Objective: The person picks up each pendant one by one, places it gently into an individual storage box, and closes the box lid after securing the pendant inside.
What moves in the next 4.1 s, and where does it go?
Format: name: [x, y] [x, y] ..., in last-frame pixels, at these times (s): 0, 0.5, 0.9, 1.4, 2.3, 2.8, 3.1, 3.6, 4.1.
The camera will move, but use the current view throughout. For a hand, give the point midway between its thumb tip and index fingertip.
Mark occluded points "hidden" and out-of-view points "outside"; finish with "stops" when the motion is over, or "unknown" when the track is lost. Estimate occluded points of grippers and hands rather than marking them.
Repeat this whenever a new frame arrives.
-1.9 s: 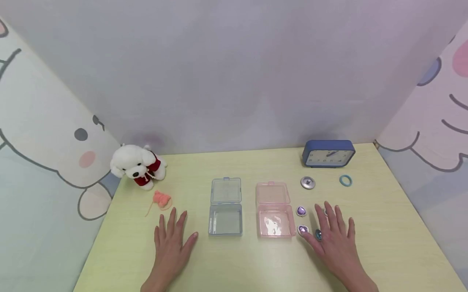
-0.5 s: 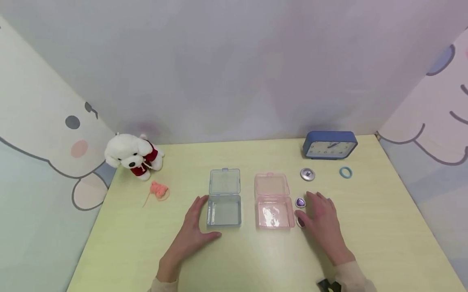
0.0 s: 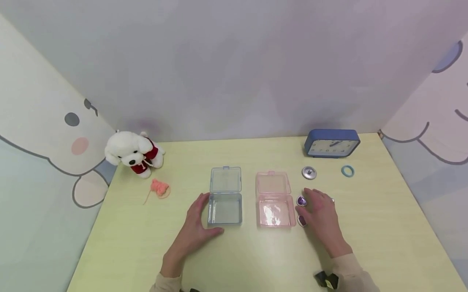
purple heart pendant: [301, 200] [301, 200] [300, 199] [299, 198] [301, 196] [295, 190] [283, 189] [250, 192] [226, 198]
right hand: [305, 201] [304, 200] [303, 199] [302, 198] [303, 194] [298, 189] [285, 188] [249, 191] [224, 197]

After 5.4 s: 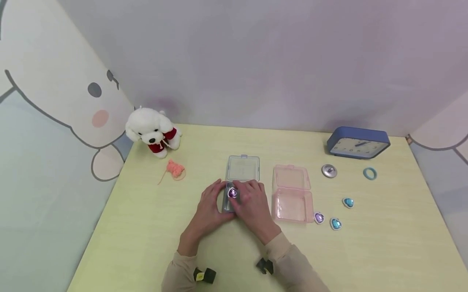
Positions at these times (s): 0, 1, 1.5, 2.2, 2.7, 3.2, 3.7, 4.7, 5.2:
right hand: [231, 192] [231, 192] [232, 192] [260, 190] [304, 202] [324, 210] [328, 214] stops

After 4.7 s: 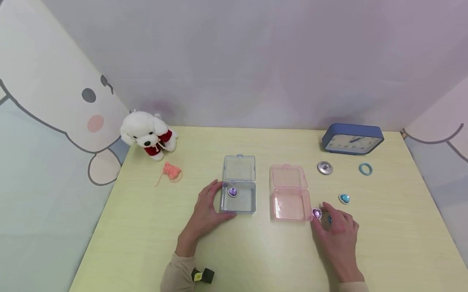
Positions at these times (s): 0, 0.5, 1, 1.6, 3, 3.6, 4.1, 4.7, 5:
purple heart pendant: [317, 213] [317, 211] [322, 202] [310, 194] [239, 194] [232, 196] [231, 196] [231, 203] [231, 204]
right hand: [321, 214] [321, 212] [327, 203] [313, 195] [239, 195] [231, 196] stops

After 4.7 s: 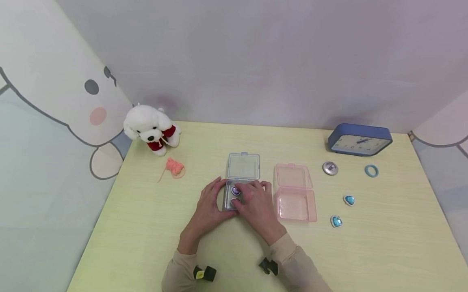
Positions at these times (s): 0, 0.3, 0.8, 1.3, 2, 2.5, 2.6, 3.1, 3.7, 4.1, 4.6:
left hand: [232, 199] [232, 198] [233, 198] [233, 198] [235, 202] [294, 217] [298, 217] [293, 209] [291, 212] [290, 208] [289, 206]
right hand: [234, 196] [234, 195] [254, 191] [304, 195] [340, 208] [343, 210] [344, 211] [348, 212] [350, 220] [343, 224] [343, 226]

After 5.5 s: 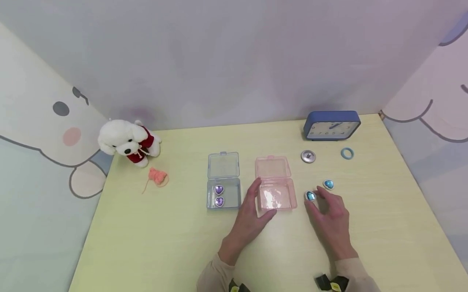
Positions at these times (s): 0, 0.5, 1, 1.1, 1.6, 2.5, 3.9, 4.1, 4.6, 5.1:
blue heart pendant: [310, 195] [303, 188] [284, 189] [280, 189] [269, 189] [266, 191] [267, 193] [276, 189] stops
pink transparent storage box: [276, 184] [276, 184] [276, 184] [276, 184] [276, 184] [276, 184] [276, 184] [276, 184] [286, 181] [286, 180]
right hand: [316, 198] [308, 191] [287, 191] [283, 191] [270, 191] [267, 192] [268, 191] [276, 187] [306, 183] [328, 182]

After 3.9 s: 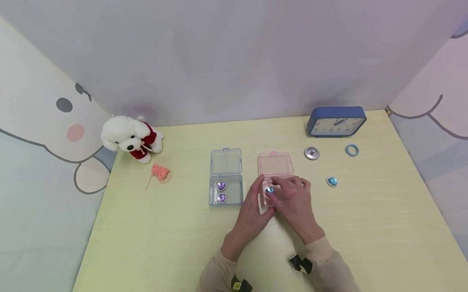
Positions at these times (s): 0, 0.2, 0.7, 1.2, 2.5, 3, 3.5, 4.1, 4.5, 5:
blue heart pendant: [269, 191] [278, 187] stops
blue heart pendant: [332, 182] [332, 182] [332, 182] [332, 182] [332, 182] [326, 179] [326, 178] [320, 178] [314, 178] [301, 182]
pink transparent storage box: [278, 180] [278, 180] [289, 178] stops
left hand: [271, 193] [272, 193] [271, 193] [272, 193] [281, 190] stops
right hand: [271, 188] [279, 185] [309, 181] [331, 180] [337, 182] [333, 178] [331, 176] [325, 177] [318, 178] [304, 183]

